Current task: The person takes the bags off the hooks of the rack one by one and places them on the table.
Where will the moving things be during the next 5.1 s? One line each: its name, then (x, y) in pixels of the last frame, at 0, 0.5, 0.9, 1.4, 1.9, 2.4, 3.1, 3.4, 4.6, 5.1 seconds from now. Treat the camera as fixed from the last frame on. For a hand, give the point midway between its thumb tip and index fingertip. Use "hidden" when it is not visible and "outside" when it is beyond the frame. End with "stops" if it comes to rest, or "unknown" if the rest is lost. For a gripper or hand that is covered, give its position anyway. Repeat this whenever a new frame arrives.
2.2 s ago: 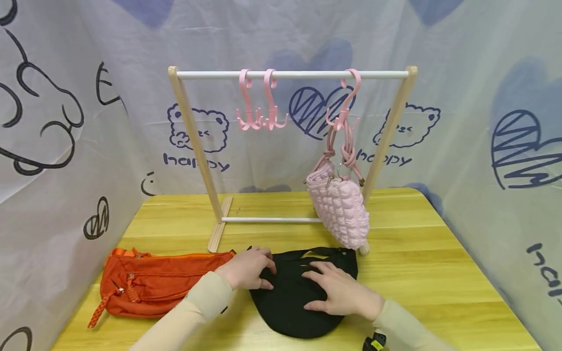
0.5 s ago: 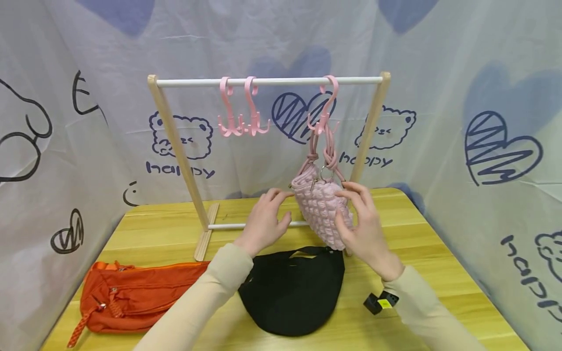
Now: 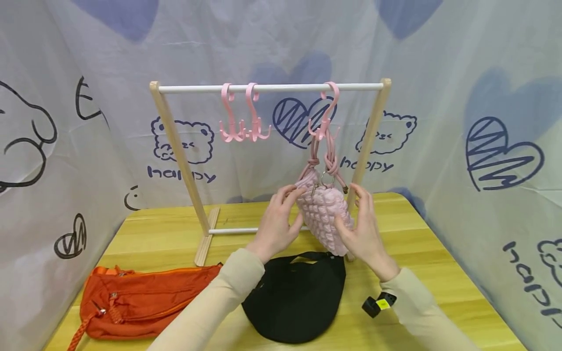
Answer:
pink quilted handbag: (324, 212) (325, 212) (325, 212) (323, 214) (314, 212) (311, 205) (306, 211) (304, 212) (303, 219) (303, 218)
pink multi-prong hook: (327, 113) (327, 113) (327, 113) (327, 113) (326, 113) (324, 113) (314, 114) (311, 113) (299, 115) (297, 115)
left hand: (301, 199) (308, 200) (311, 201) (316, 201) (310, 201) (297, 204) (277, 208) (273, 207) stops
right hand: (338, 198) (333, 199) (333, 200) (331, 202) (322, 208) (313, 207) (300, 206) (313, 199) (319, 150) (308, 143)

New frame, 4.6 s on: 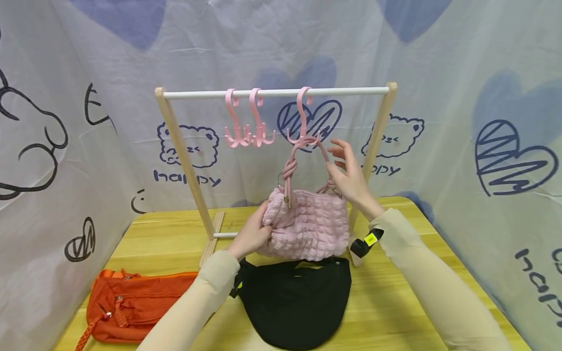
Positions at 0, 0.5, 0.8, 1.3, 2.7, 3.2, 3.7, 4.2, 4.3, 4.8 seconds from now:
pink quilted handbag: (307, 223) (308, 222) (309, 220) (304, 222) (302, 223) (300, 220) (296, 214) (292, 220) (294, 220) (296, 223)
left hand: (273, 210) (275, 211) (279, 207) (284, 177) (295, 146) (296, 145) (295, 138) (297, 138) (297, 139) (300, 142)
right hand: (324, 154) (312, 147) (314, 146) (317, 146) (317, 147) (316, 145) (312, 144) stops

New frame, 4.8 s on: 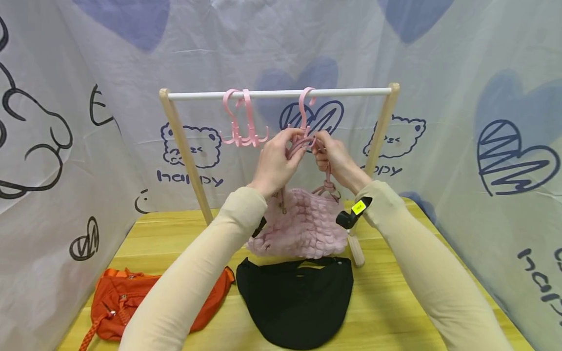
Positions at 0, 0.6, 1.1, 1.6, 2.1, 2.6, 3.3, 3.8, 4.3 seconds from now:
pink quilted handbag: (299, 222) (307, 222) (312, 226) (314, 218) (319, 216) (321, 212) stops

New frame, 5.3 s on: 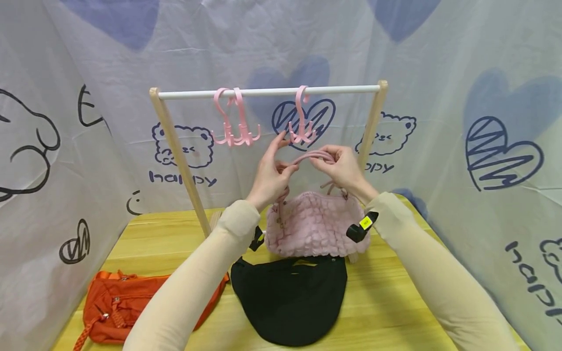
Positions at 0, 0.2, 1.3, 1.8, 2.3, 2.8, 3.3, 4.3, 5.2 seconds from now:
pink quilted handbag: (315, 223) (315, 223) (315, 224) (314, 225) (311, 223) (309, 214) (308, 216) (309, 213) (312, 219)
left hand: (289, 149) (291, 152) (281, 193) (281, 209) (283, 206) (281, 189) (279, 186) (274, 180) (273, 182)
right hand: (308, 160) (309, 159) (311, 158) (312, 159) (324, 159) (332, 164) (332, 174) (352, 191) (346, 204)

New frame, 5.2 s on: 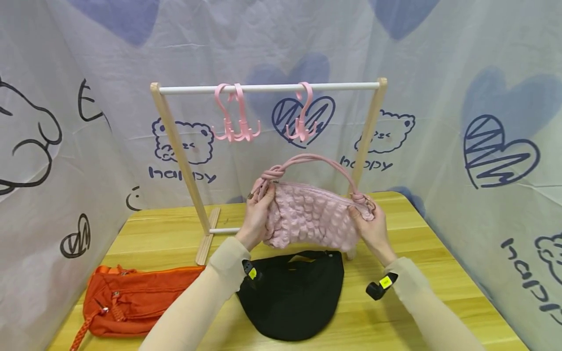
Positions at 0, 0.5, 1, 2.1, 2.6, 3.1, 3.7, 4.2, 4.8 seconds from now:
pink quilted handbag: (311, 215) (324, 221) (339, 221) (352, 226) (359, 238) (365, 253) (369, 267) (368, 272) (373, 271)
left hand: (273, 179) (285, 192) (292, 214) (274, 275) stops
right hand: (345, 201) (357, 190) (365, 185) (378, 185) (385, 194) unknown

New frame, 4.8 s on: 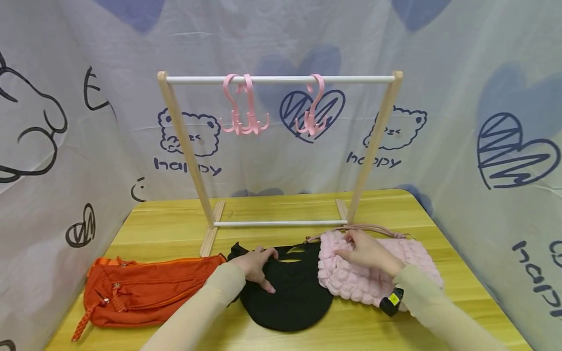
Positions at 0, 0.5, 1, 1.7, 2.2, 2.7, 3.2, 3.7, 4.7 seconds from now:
pink quilted handbag: (379, 270) (385, 273) (402, 278) (408, 280) (407, 278) (406, 277) (406, 279) stops
left hand: (275, 270) (275, 269) (275, 270) (275, 270) (274, 270) (274, 273) (275, 276) (279, 273) (353, 291)
right hand: (335, 243) (344, 249) (361, 251) (349, 265) (346, 255) (344, 254) (344, 253) (347, 256) (383, 242)

